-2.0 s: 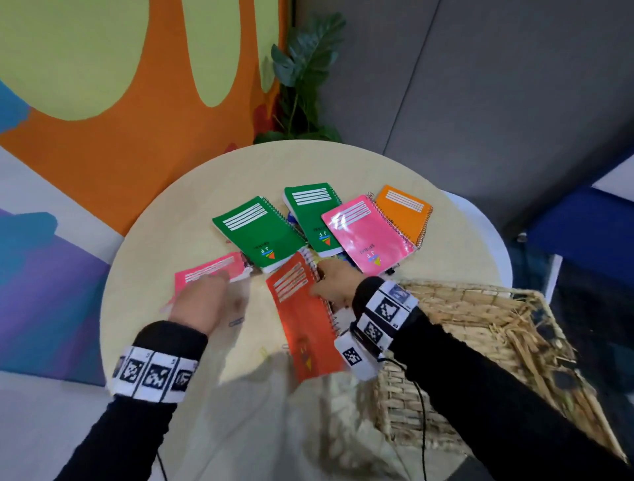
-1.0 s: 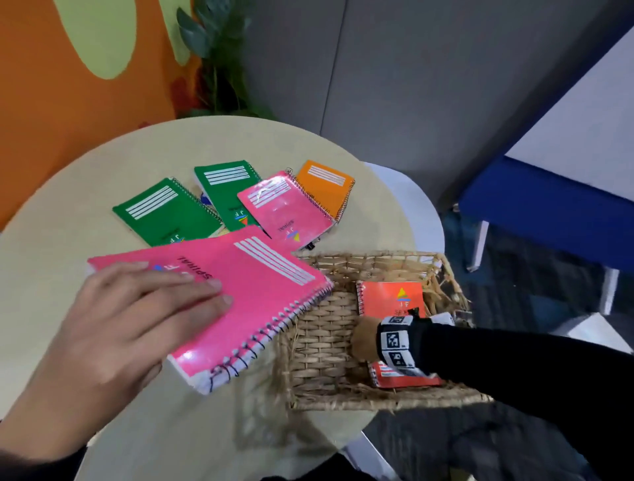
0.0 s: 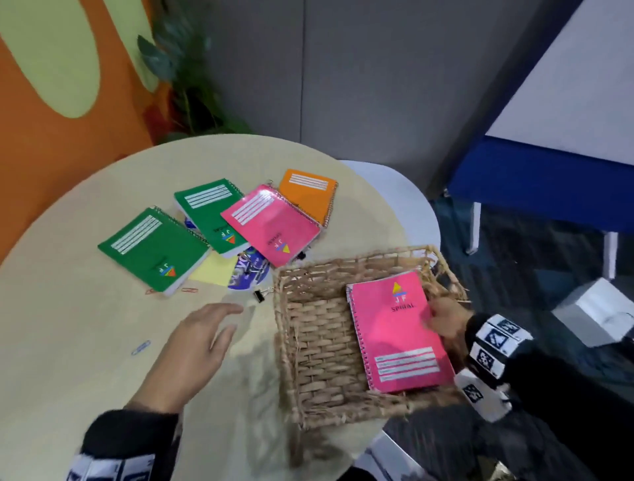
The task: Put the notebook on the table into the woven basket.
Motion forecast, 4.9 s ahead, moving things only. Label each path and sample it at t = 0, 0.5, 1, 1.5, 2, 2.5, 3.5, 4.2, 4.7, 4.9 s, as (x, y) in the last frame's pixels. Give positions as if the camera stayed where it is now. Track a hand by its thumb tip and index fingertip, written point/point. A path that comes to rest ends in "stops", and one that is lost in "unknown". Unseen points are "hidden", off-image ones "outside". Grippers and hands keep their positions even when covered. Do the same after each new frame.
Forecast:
pink spiral notebook: (398, 332) (374, 307) (374, 307) (374, 307) (374, 307) (374, 307) hidden hidden hidden hidden
pink spiral notebook: (271, 225) (271, 225) (272, 230) (274, 240) (345, 236) (400, 343) (368, 333) stops
green spiral notebook: (155, 249) (155, 249) (165, 260) (169, 260) (167, 284) (165, 322) (411, 335) stops
green spiral notebook: (212, 214) (212, 214) (212, 214) (212, 214) (212, 214) (212, 214) (212, 214) (222, 219) (225, 214) (214, 207)
orange spiral notebook: (308, 195) (308, 195) (308, 195) (308, 195) (308, 195) (308, 195) (308, 195) (308, 195) (296, 193) (297, 175)
left hand: (237, 328)/(245, 315) (136, 277)/(146, 254) (160, 259)/(172, 214) (161, 232)/(162, 207) unknown
right hand: (425, 321)/(418, 328) (356, 275)/(375, 285) (270, 214)/(291, 187) (283, 220)/(291, 211) (348, 196)/(319, 200) (368, 326)/(360, 330) (420, 340)/(422, 330) (311, 203)/(328, 199) (311, 207)/(312, 204) (313, 174)/(314, 168)

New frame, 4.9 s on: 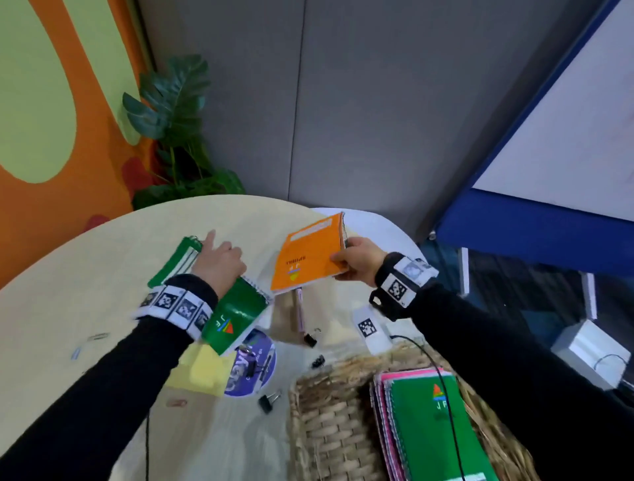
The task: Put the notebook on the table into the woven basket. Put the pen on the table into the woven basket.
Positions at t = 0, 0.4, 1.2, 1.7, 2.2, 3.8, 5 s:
green spiral notebook: (213, 296) (208, 277) outside (469, 450) (456, 461) (450, 452) (450, 452)
orange spiral notebook: (309, 254) (437, 316) (419, 375) stops
white marker with black cap: (299, 310) (299, 310) (299, 310) (299, 310) (299, 310) (372, 470) outside
gold pen: hidden (247, 319) (247, 319) (247, 319) (247, 319) (261, 439) outside
left hand: (223, 267)/(237, 269) (147, 290)/(170, 258) outside (290, 471)/(300, 458) (212, 348)/(218, 338) (268, 445)/(258, 416) (381, 438)/(376, 451)
right hand: (332, 258)/(333, 251) (492, 296)/(463, 284) outside/(358, 426) (504, 469)/(477, 447) (473, 461)/(484, 442) (366, 446)/(368, 434) (438, 423)/(449, 438)

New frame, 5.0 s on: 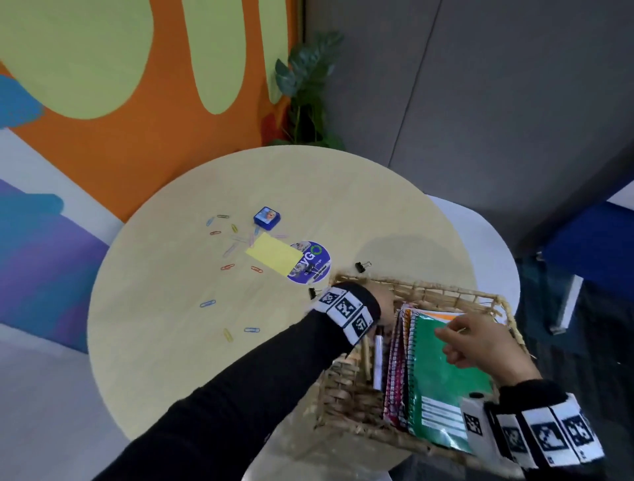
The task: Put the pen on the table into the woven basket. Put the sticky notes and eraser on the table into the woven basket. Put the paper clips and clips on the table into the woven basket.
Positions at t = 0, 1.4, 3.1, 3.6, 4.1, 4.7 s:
yellow sticky note pad: (274, 254) (263, 252) (364, 357) stops
blue eraser with picture: (266, 217) (237, 211) hidden (354, 321) stops
left hand: (385, 323)/(377, 324) (241, 216)/(236, 200) unknown
right hand: (435, 327)/(441, 341) (281, 260)/(292, 253) (431, 341)/(439, 359) (350, 271)/(345, 274) (249, 267)/(256, 271) (248, 262)/(255, 260)

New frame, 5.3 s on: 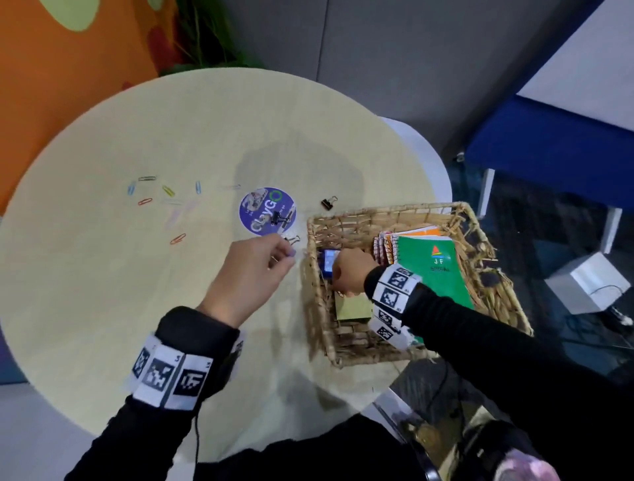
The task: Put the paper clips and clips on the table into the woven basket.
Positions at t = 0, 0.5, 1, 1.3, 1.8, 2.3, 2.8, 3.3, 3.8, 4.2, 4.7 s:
left hand: (292, 258)/(293, 256) (342, 272)/(343, 280) (355, 277)/(348, 283) (228, 269)/(228, 269) (207, 320)/(206, 317) (206, 317)/(203, 315) (279, 279)/(273, 278) (349, 284)/(345, 282) (370, 258)/(365, 265) (182, 238)/(179, 235) (175, 243)/(177, 236)
right hand: (337, 281)/(342, 285) (378, 263)/(376, 265) (412, 264)/(412, 268) (310, 264)/(305, 267) (230, 292)/(231, 290) (234, 294)/(233, 291) (343, 281)/(339, 283) (380, 273)/(381, 269) (407, 287)/(409, 289) (306, 207)/(303, 210) (187, 196)/(189, 196)

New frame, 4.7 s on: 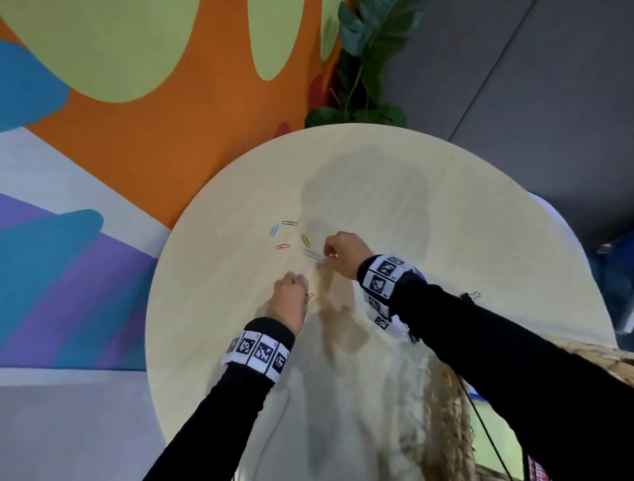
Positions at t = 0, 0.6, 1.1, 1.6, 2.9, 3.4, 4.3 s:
pale pink paper clip: (323, 260) (337, 264) hidden hidden hidden hidden hidden
pink paper clip: (305, 269) (305, 269) (305, 269) (305, 269) hidden (313, 283) (505, 406)
left hand: (302, 298)/(303, 289) (299, 297)/(304, 286) (425, 320)/(421, 321) (511, 421)/(500, 429) (304, 272)/(304, 272) (309, 279)/(306, 282) (503, 409)/(502, 411)
right hand: (328, 257)/(327, 255) (341, 261)/(354, 265) (498, 422)/(493, 427) (550, 428)/(553, 427) (350, 235)/(347, 241) (337, 241)/(342, 236) (472, 411)/(468, 400)

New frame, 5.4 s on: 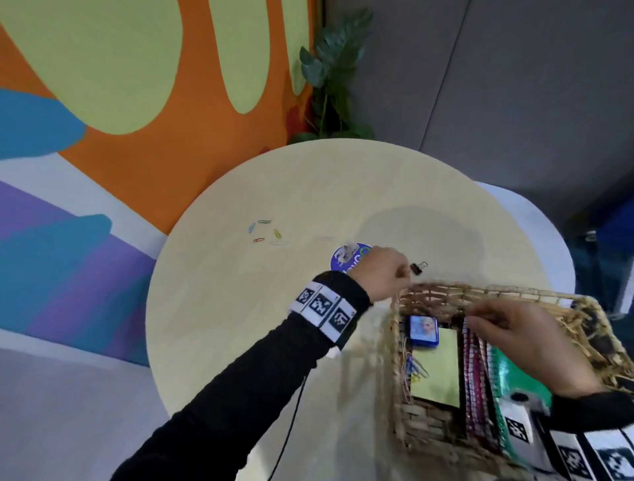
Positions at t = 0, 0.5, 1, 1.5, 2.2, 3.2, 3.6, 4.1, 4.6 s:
left hand: (405, 279)/(402, 285) (259, 237)/(255, 234) (257, 239)/(261, 243) (268, 255)/(273, 258) (394, 323)/(395, 317) (420, 353)/(422, 350) (296, 234)/(298, 236) (250, 221)/(248, 223) (247, 223)/(250, 228)
right hand: (464, 325)/(463, 326) (304, 239)/(301, 242) (272, 235)/(274, 237) (288, 220)/(285, 222) (414, 345)/(410, 346) (492, 353)/(489, 352) (352, 235)/(347, 238) (276, 231)/(281, 232) (287, 222)/(296, 228)

